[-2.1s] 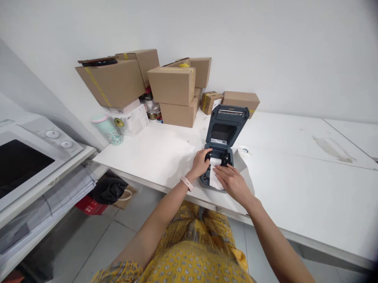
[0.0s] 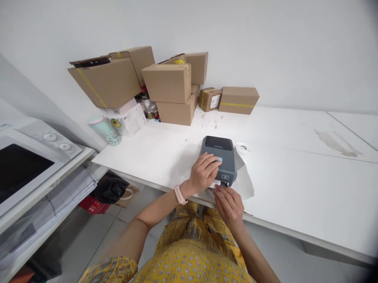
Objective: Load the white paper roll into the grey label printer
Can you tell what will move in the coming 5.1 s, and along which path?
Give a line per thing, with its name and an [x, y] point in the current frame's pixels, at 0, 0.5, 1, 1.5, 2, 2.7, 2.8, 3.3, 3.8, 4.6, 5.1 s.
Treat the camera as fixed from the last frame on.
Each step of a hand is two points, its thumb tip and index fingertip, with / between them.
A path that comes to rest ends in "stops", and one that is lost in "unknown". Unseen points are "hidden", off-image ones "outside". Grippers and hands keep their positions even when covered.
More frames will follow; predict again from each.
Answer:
left hand: [217, 167]/[223, 164] [209, 183]/[216, 173] [206, 186]/[211, 179] [215, 185]/[217, 192] [215, 187]/[216, 194] [198, 173]/[197, 163] [197, 173]/[198, 164] [204, 156]/[206, 150] [209, 163]/[209, 153] [218, 189]/[219, 180] [203, 158]/[201, 147]
right hand: [218, 197]/[213, 189] [226, 186]/[223, 171] [228, 184]/[222, 171] [231, 188]/[224, 176] [229, 184]/[222, 174] [224, 180]/[223, 167] [232, 181]/[237, 166] [235, 143]/[250, 127] [227, 122]/[248, 106] [217, 152]/[210, 153] [227, 163]/[225, 156]

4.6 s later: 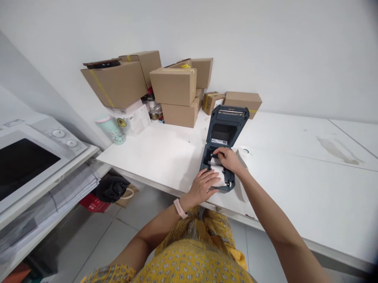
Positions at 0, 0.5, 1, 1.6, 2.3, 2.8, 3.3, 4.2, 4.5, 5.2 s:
small white paper roll: [216, 163] [216, 162] [216, 161] [288, 168] [257, 176] stops
large white paper roll: [244, 154] [244, 154] [244, 154] [244, 154] [244, 154] [246, 154] [248, 148] [215, 159] stops
left hand: [220, 190]/[221, 181] [207, 159]/[204, 149] [204, 161]/[201, 145] [204, 160]/[205, 148] stops
right hand: [220, 154]/[213, 154] [230, 165]/[228, 158] [214, 160]/[214, 159] [283, 171]/[286, 163] [266, 181]/[272, 173] [243, 160]/[245, 148] [240, 156]/[239, 142] [212, 166]/[211, 154] [216, 163]/[210, 152] [220, 182]/[214, 165]

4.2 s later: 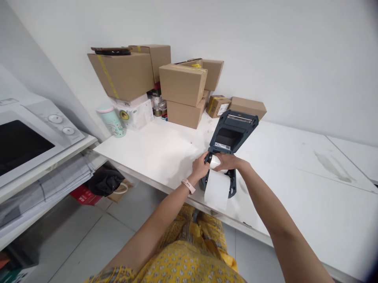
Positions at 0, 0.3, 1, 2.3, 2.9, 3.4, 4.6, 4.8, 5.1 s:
grey label printer: [222, 159] [222, 158] [222, 158] [222, 158] [222, 158] [223, 159] [223, 165] [224, 167] [224, 168]
left hand: [207, 164]/[209, 151] [207, 164]/[210, 151] [207, 164]/[210, 151] [207, 164]/[209, 151] [207, 163]/[209, 152] [210, 154]/[212, 144] [213, 182]/[206, 162] [211, 188]/[201, 163] [200, 167]/[195, 153]
right hand: [214, 170]/[213, 157] [219, 168]/[213, 156] [223, 188]/[217, 169] [217, 198]/[208, 180] [218, 201]/[209, 183] [219, 204]/[209, 186] [248, 158]/[241, 148] [236, 183]/[234, 169] [232, 190]/[230, 177]

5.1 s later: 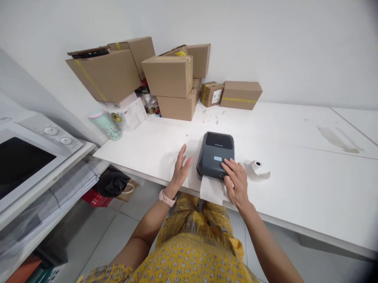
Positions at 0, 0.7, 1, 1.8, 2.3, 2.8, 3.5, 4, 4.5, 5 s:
grey label printer: [216, 156] [218, 154] [218, 154] [216, 158] [216, 155] [216, 155] [216, 157] [218, 151] [217, 147] [217, 148]
left hand: [192, 158]/[186, 145] [236, 155]/[239, 139] [235, 151]/[236, 138] [215, 188]/[210, 194] unknown
right hand: [226, 177]/[222, 164] [227, 180]/[223, 168] [228, 181]/[223, 169] [230, 179]/[221, 170] [222, 169]/[215, 162] [224, 170]/[219, 162] [233, 179]/[236, 165] [232, 135]/[248, 114] [236, 94]/[240, 87] [211, 153]/[209, 143]

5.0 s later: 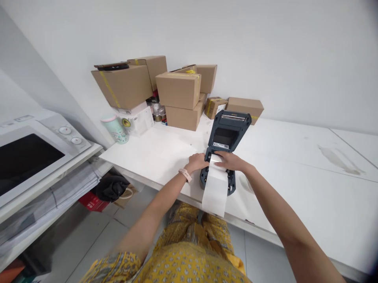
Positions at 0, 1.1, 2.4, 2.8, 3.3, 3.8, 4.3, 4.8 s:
small white paper roll: hidden hidden [350, 215] [222, 168] [221, 166] [216, 165] stops
large white paper roll: [218, 162] [251, 155] [244, 160] stops
right hand: [215, 163]/[213, 153] [247, 159]/[249, 148] [355, 220]/[285, 206] [215, 163]/[213, 160] [213, 163]/[214, 164] [213, 173]/[209, 170] [209, 182]/[209, 172] [205, 186]/[209, 171]

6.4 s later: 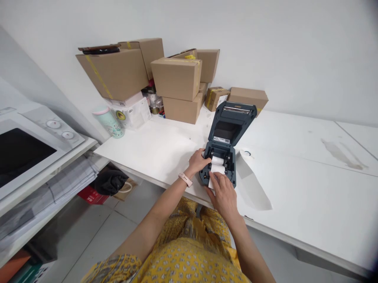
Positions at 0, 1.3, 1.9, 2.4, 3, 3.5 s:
grey label printer: [220, 155] [221, 155] [225, 160] [224, 161] [221, 164] [221, 164]
left hand: [209, 159]/[206, 151] [219, 135]/[212, 120] [223, 144]/[228, 144] [218, 157]/[225, 156] [211, 175]/[219, 169] [211, 175]/[218, 170]
right hand: [208, 185]/[210, 173] [207, 192]/[209, 178] [242, 204]/[246, 195] [229, 193]/[229, 183] [216, 210]/[213, 203] [229, 167]/[240, 155]

